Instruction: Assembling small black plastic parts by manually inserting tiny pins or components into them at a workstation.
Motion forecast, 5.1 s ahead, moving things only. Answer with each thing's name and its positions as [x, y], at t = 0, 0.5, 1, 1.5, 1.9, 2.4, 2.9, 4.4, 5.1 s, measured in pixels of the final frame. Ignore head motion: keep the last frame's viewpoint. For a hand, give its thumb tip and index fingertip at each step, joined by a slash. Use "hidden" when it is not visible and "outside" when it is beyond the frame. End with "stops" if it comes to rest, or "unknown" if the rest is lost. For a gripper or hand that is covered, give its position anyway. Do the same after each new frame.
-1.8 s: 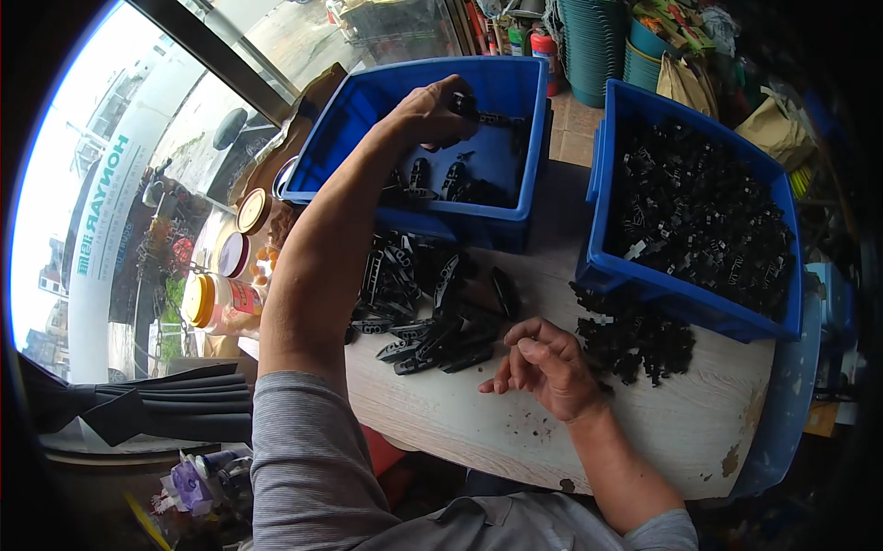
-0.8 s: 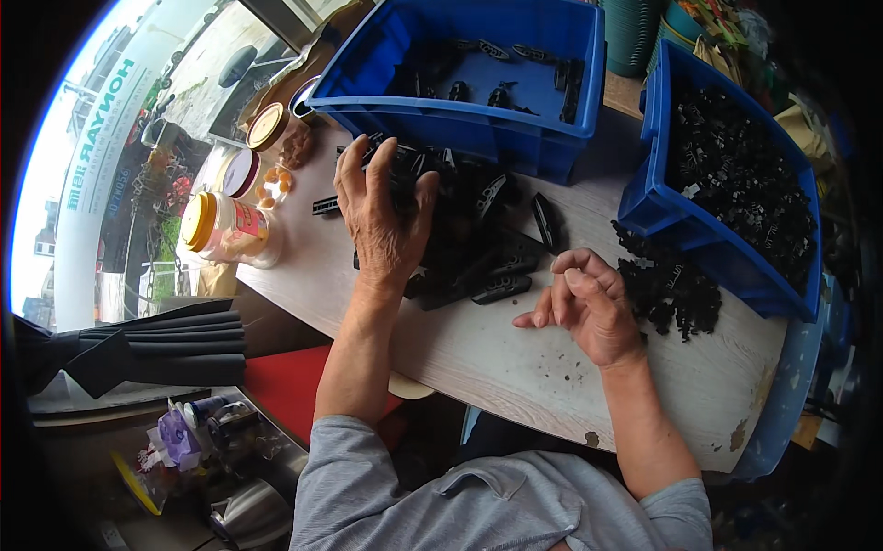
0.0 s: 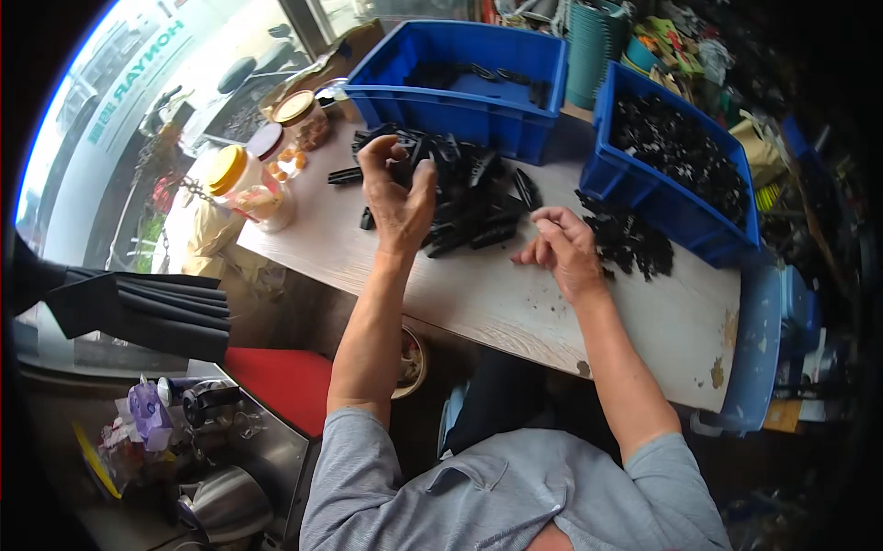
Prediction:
black plastic housing: [406, 168] [555, 291] [556, 301] [556, 301] [556, 301] [556, 301] [591, 325] stops
small black clip insert: hidden [613, 286] [610, 291] [611, 336] [616, 338] [606, 343] [625, 334] hidden hidden
left hand: [424, 161]/[398, 143] [552, 306]/[563, 280] [553, 326]/[551, 308] [603, 347]/[609, 325] [608, 337]/[606, 336] [594, 340]/[590, 328] [598, 345]/[596, 329] [598, 349]/[598, 335] [606, 342]/[607, 328]
right hand: [541, 223]/[532, 219] [630, 284]/[628, 282] [615, 301]/[616, 297] [622, 333]/[616, 337] [626, 333]/[614, 338] [616, 346]/[615, 340] [634, 338]/[629, 333] [611, 341]/[611, 328] [619, 333]/[618, 327]

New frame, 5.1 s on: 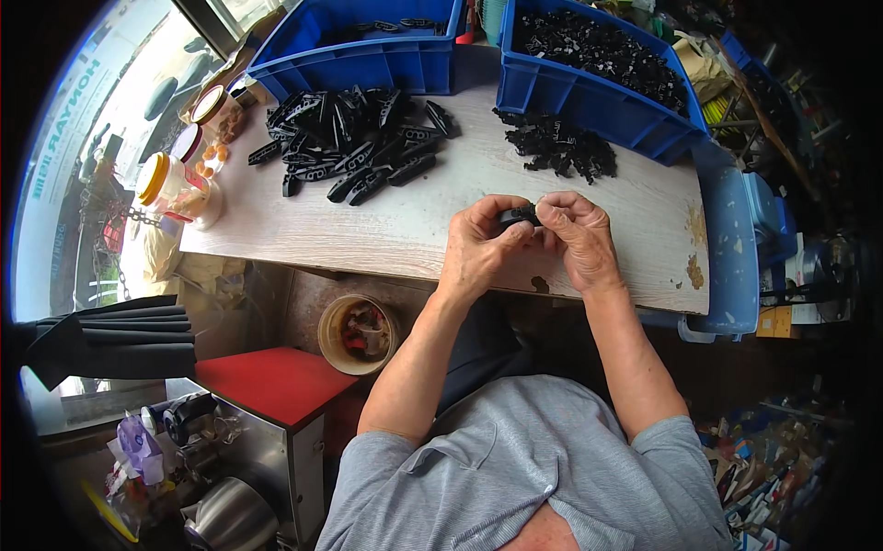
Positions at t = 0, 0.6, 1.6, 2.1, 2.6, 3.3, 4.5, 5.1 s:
black plastic housing: [516, 218] [517, 213] [719, 206] hidden hidden hidden hidden hidden
black plastic housing: [413, 169] [413, 169] [440, 175] [488, 196] [477, 207] [477, 207] [499, 206] [543, 227]
small black clip insert: hidden hidden hidden hidden [604, 183] [564, 221] [568, 223] [575, 214]
left hand: [528, 223]/[527, 209] [515, 205]/[518, 206] [436, 195]/[441, 175] [490, 222]/[503, 203] [535, 260]/[535, 246] [551, 218]/[554, 223] [505, 219]/[498, 210] [538, 237]/[532, 225]
right hand: [542, 209]/[541, 205] [530, 207]/[543, 224] [706, 207]/[696, 214] [608, 183]/[613, 188] [608, 188]/[608, 196] [583, 217]/[572, 224] [584, 218]/[581, 220] [589, 216]/[584, 215]

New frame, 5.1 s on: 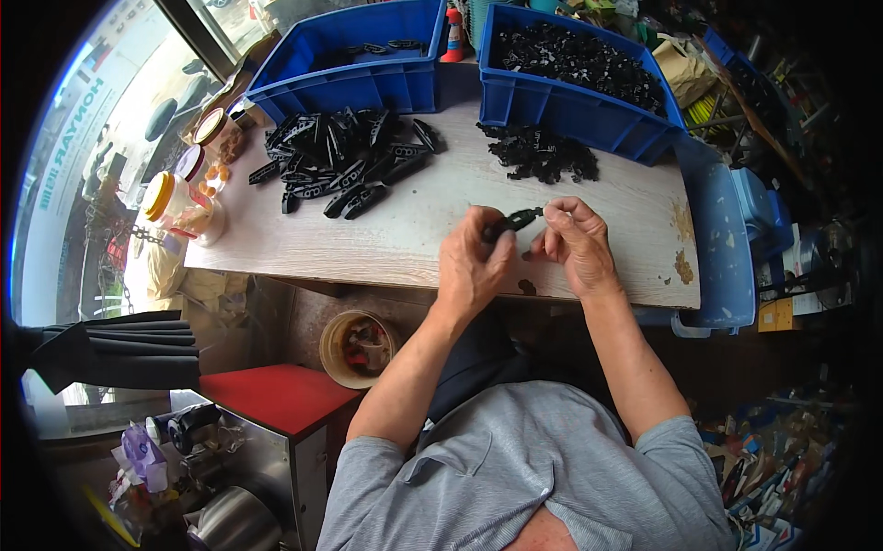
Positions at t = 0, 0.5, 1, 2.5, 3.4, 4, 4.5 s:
black plastic housing: [508, 225] [512, 223] [520, 219] [687, 210] hidden hidden hidden
black plastic housing: [364, 201] [364, 201] [364, 201] [364, 201] [364, 201] [400, 215] [470, 230]
small black clip insert: hidden hidden hidden [521, 184] [501, 234] [507, 225] [502, 218]
left hand: [506, 234]/[499, 224] [521, 230]/[518, 218] [522, 219]/[520, 214] [517, 186]/[515, 190] [400, 228]/[379, 209] [388, 238]/[382, 226] [468, 242]/[454, 225]
right hand: [550, 212]/[546, 212] [537, 213]/[535, 209] [536, 212]/[535, 209] [667, 208]/[657, 215] [513, 222]/[514, 227] [522, 216]/[521, 223] [519, 213]/[513, 214]

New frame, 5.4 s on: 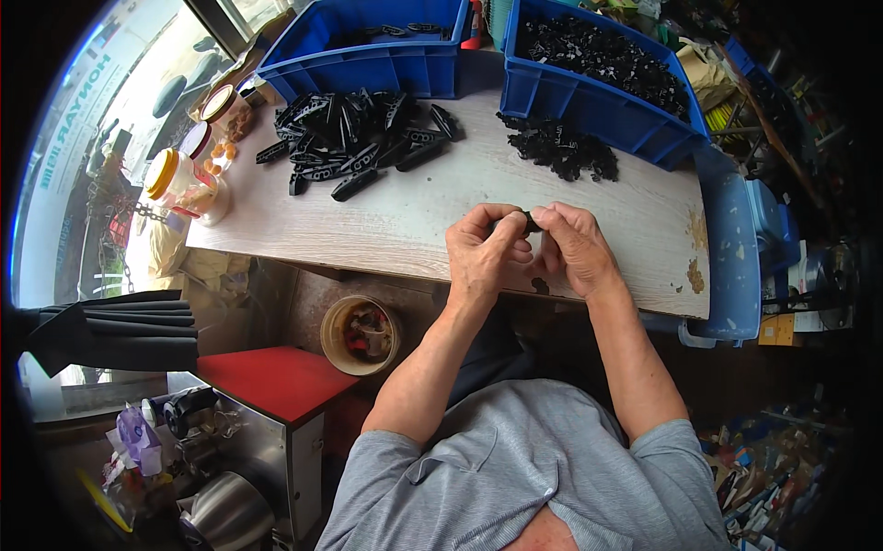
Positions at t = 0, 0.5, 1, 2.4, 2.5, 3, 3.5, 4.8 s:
black plastic housing: [519, 223] [530, 231] [695, 206] hidden hidden hidden hidden hidden
black plastic housing: [355, 185] [355, 185] hidden [479, 188] stops
small black clip insert: hidden hidden hidden [576, 169] [580, 173] [566, 203] [569, 196] [586, 192]
left hand: [517, 216]/[521, 216] [522, 225]/[515, 216] [388, 156]/[390, 136] [473, 189]/[460, 172] [467, 194]/[456, 183] [566, 209]/[556, 192] [572, 199]/[562, 178] [575, 188]/[576, 193]
right hand: [541, 209]/[545, 228] [550, 213]/[556, 242] [712, 208]/[693, 219] [580, 179]/[586, 184] [583, 181]/[587, 187] [582, 212]/[585, 223] [583, 200]/[582, 209] [593, 199]/[594, 189]

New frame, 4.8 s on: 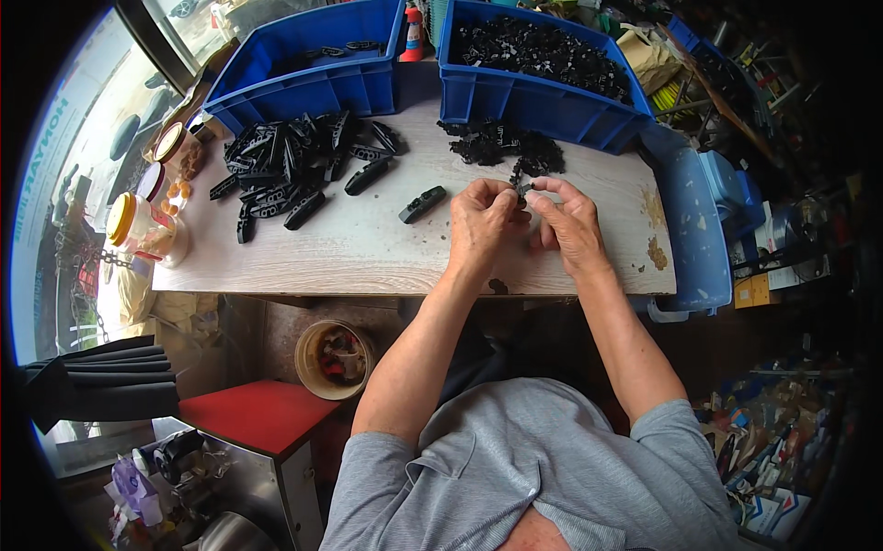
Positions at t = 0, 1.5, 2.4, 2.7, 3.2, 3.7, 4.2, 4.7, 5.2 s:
black plastic housing: [422, 204] [476, 216] [481, 213] [494, 212] [680, 191] [656, 154] hidden hidden hidden
small black clip insert: [523, 191] [481, 206] hidden hidden hidden hidden hidden hidden hidden
small black clip insert: hidden hidden hidden hidden [516, 229] [508, 208] [457, 207] [436, 208] [437, 230]
left hand: [510, 189]/[513, 194] [476, 227]/[470, 210] [484, 200]/[484, 202] [494, 208]/[491, 206] [506, 238]/[504, 229] [494, 222]/[499, 213] [449, 215]/[446, 213] [423, 204]/[425, 209] [428, 226]/[430, 234]
right hand: [530, 197]/[531, 187] [492, 205]/[490, 202] [497, 191]/[507, 216] [512, 194]/[517, 219] [696, 182]/[681, 191] [656, 156]/[669, 153] [670, 172]/[669, 182] [531, 189]/[526, 186] [444, 228]/[447, 228]

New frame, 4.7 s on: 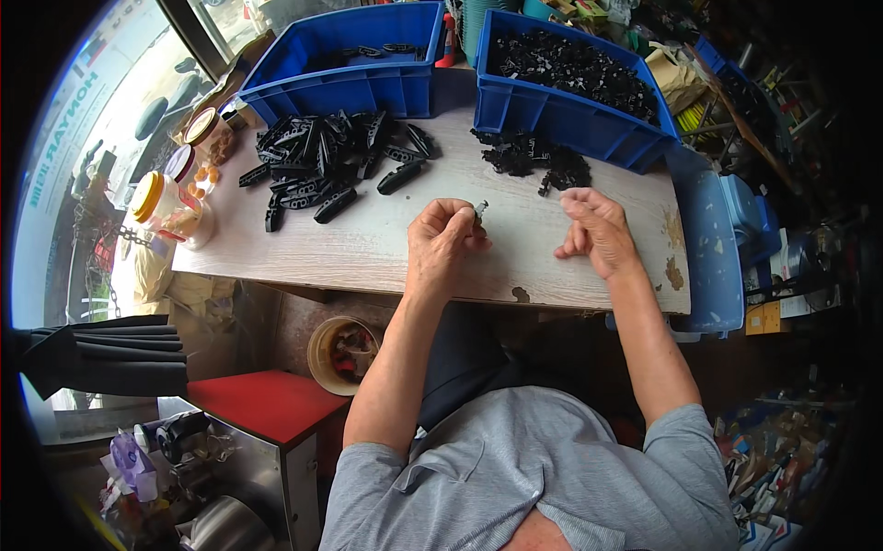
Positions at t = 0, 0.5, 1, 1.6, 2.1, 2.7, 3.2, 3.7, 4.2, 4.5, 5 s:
black plastic housing: [400, 176] [400, 176] [405, 177] [447, 213] [469, 228] [490, 230] [504, 224] [503, 225] [510, 236] [607, 206] hidden
black plastic housing: [335, 205] [335, 205] [335, 205] [335, 205] [335, 205] [335, 205] [335, 205] [335, 205] [335, 205] [325, 227] [435, 218]
small black clip insert: [480, 211] [480, 231] [489, 229] [497, 220] [504, 218] [517, 212] [517, 214] hidden hidden hidden hidden
left hand: [468, 206]/[469, 211] [472, 227]/[472, 235] [392, 184]/[380, 190] [435, 223]/[424, 214] [467, 237]/[457, 222] [498, 238]/[489, 225] [520, 228]/[513, 219] [491, 221]/[490, 223] [499, 238]/[490, 231] [307, 223]/[297, 228] [436, 226]/[422, 222]
right hand: [567, 202]/[561, 199] [487, 230]/[488, 231] [503, 226]/[502, 227] [514, 217]/[511, 220] [521, 216]/[519, 218] [533, 213]/[527, 211] [528, 214]/[524, 211] [510, 211]/[513, 223] [522, 222]/[534, 244] [630, 202]/[627, 226] [627, 199]/[626, 202]

